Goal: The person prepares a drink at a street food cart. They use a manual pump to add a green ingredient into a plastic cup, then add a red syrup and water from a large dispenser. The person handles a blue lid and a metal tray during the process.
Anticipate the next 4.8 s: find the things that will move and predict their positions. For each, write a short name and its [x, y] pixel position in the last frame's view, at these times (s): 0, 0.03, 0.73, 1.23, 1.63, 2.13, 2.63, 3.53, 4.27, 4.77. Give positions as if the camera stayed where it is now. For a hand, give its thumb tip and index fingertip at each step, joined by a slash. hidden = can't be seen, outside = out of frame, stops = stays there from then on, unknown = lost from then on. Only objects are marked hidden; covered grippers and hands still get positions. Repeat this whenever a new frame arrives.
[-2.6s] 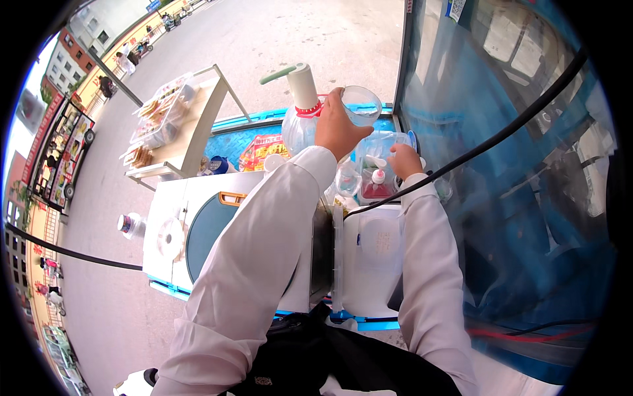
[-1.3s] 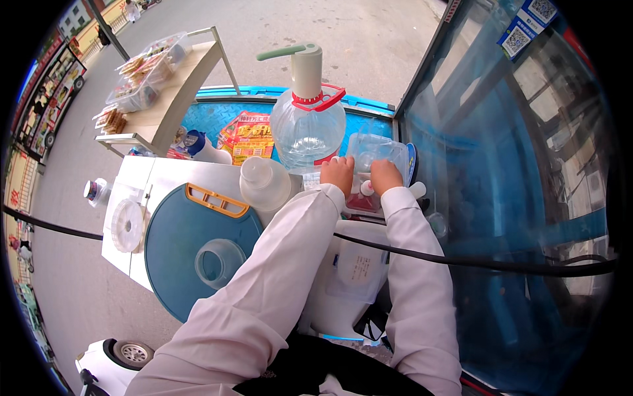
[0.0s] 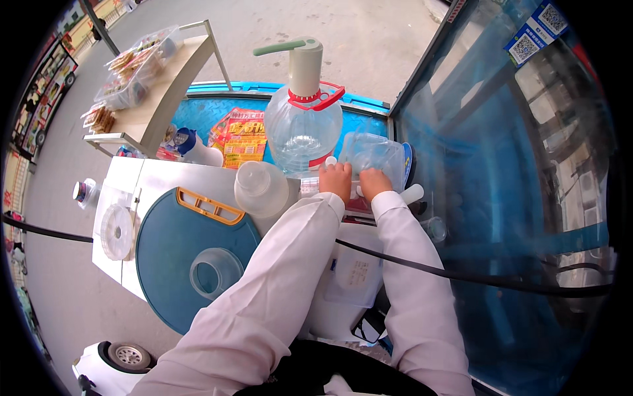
tall clear measuring shaker cup: hidden hidden hidden hidden hidden hidden hidden hidden [382, 98] [138, 43]
left hand: [344, 178]/[345, 170] [344, 179]/[345, 170] [344, 177]/[345, 168] [345, 177]/[346, 168] [344, 179]/[345, 168] [345, 181]/[346, 167] [346, 178]/[347, 168] [340, 170]/[336, 154] [404, 122]/[351, 79] unknown
right hand: [365, 182]/[365, 181] [364, 182]/[364, 182] [369, 177]/[368, 178] [371, 175]/[371, 176] [367, 178]/[367, 179] [375, 179]/[376, 175] [367, 180]/[367, 181] [381, 163]/[382, 162] [445, 123]/[440, 109] [473, 177]/[472, 167]

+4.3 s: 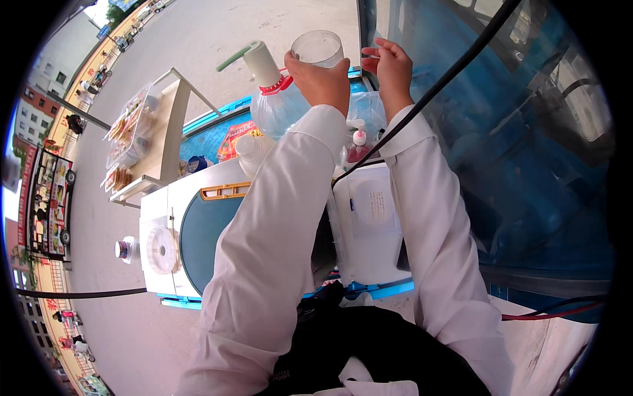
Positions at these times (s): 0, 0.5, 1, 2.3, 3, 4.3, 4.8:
tall clear measuring shaker cup: [318, 54] [140, 78] hidden [151, 327] [152, 326] [149, 139] [147, 142]
small clear cup with green leaves: [413, 136] [413, 136] [415, 150] [351, 130] [349, 136] stops
left hand: [344, 63]/[289, 54] [96, 13]/outside unknown
right hand: [380, 47]/[372, 40] [426, 75]/[423, 68] [436, 144]/[425, 123] [345, 115]/[335, 100] [349, 123]/[343, 105] [250, 117]/[252, 92] [256, 262]/[227, 217]

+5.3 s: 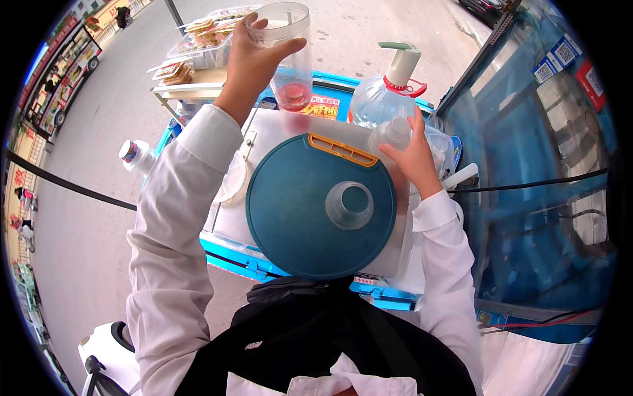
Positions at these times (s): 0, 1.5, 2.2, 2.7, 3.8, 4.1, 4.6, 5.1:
tall clear measuring shaker cup: [287, 56] [298, 58] [342, 74] [367, 69] [359, 80] [354, 79] [361, 77] [365, 77]
frosted shaker lid with cap: [392, 138] [369, 183] stops
left hand: [303, 44]/[257, 15] [313, 47]/[270, 18] [357, 80]/[331, 51] [379, 80]/[354, 51] [364, 100]/[348, 78] [360, 99]/[342, 76] [361, 100]/[346, 74] [368, 100]/[351, 73]
right hand: [382, 145]/[413, 108] [344, 266]/[347, 251] [419, 74]/[429, 57] [408, 68]/[414, 49] [371, 62]/[379, 65] [387, 82]/[390, 82] [413, 74]/[415, 54] [415, 67]/[423, 51]

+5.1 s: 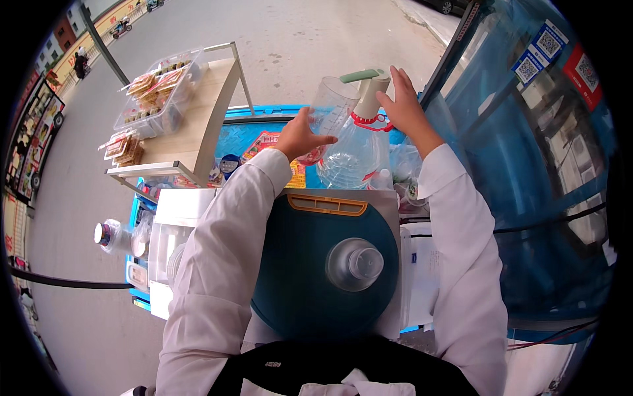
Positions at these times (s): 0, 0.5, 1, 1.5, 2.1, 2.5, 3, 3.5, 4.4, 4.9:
tall clear measuring shaker cup: [327, 115] [318, 116] [313, 112] [313, 113] [316, 113] [316, 113] [318, 114] [319, 111] [330, 114] [328, 114]
round blue board with orange handle: [324, 265] [324, 265] [324, 265] [324, 265] [324, 265] [324, 265] [356, 275] [356, 272] hidden hidden
clear open-necked shaker lid: [350, 266] [350, 266] [345, 266] [399, 264] [431, 266] [436, 268] hidden hidden hidden hidden
frosted shaker lid with cap: [358, 263] [358, 263] [354, 266] [427, 271] [443, 268] stops
left hand: [335, 142]/[310, 112] [327, 137]/[304, 109] [323, 133]/[302, 107] [323, 133]/[301, 107] [328, 134]/[304, 109] [329, 133]/[304, 107] [328, 134]/[303, 107] [330, 137]/[308, 110] [336, 142]/[314, 110] [335, 143]/[311, 112]
right hand: [383, 94]/[389, 71] [342, 298]/[373, 237] [340, 291]/[370, 244] [395, 293]/[443, 251] [426, 276]/[461, 266] [377, 300]/[409, 274] [414, 299]/[422, 280] [409, 306]/[422, 285] unknown

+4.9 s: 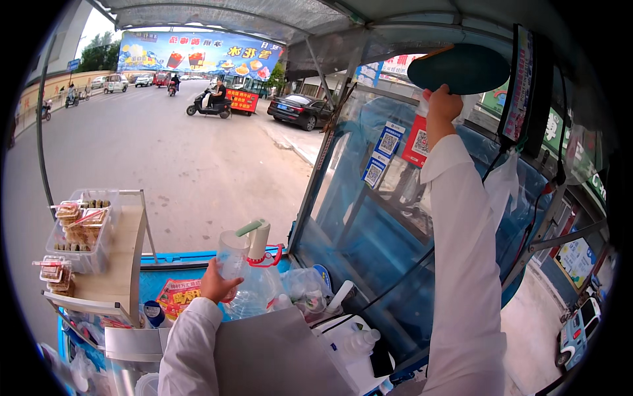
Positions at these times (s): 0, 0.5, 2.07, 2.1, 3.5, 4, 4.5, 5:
round blue board with orange handle: [459, 69] [461, 77] [418, 79] [419, 77] [464, 66] [462, 72] [459, 75] [457, 76]
right hand: [445, 85]/[439, 86] [442, 94]/[436, 98] [433, 120]/[438, 128] [433, 118]/[437, 126] [460, 82]/[453, 84] [457, 89]/[449, 92] [451, 90]/[443, 94] [433, 83]/[436, 85]

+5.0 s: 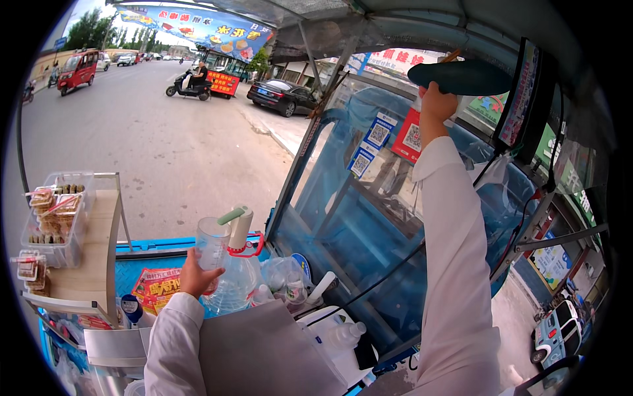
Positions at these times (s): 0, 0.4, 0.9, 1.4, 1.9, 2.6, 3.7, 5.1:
tall clear measuring shaker cup: [211, 249] [209, 249] [210, 249] [211, 250] [212, 250] [214, 251] [181, 257] [221, 347]
round blue board with orange handle: [460, 77] [463, 77] [467, 74] [466, 73] [458, 77] [455, 79] [370, 296] [361, 347]
left hand: [221, 272]/[197, 251] [222, 271]/[196, 250] [221, 272]/[196, 250] [223, 272]/[197, 250] [222, 271]/[198, 250] [224, 272]/[199, 249] [198, 281]/[164, 246] [307, 346]/[306, 345]
right hand: [433, 81]/[435, 83] [454, 98]/[450, 102] [460, 97]/[453, 98] [456, 89]/[452, 85] [440, 82]/[434, 79] [436, 99]/[432, 98] [420, 347]/[427, 331] [404, 360]/[392, 357]

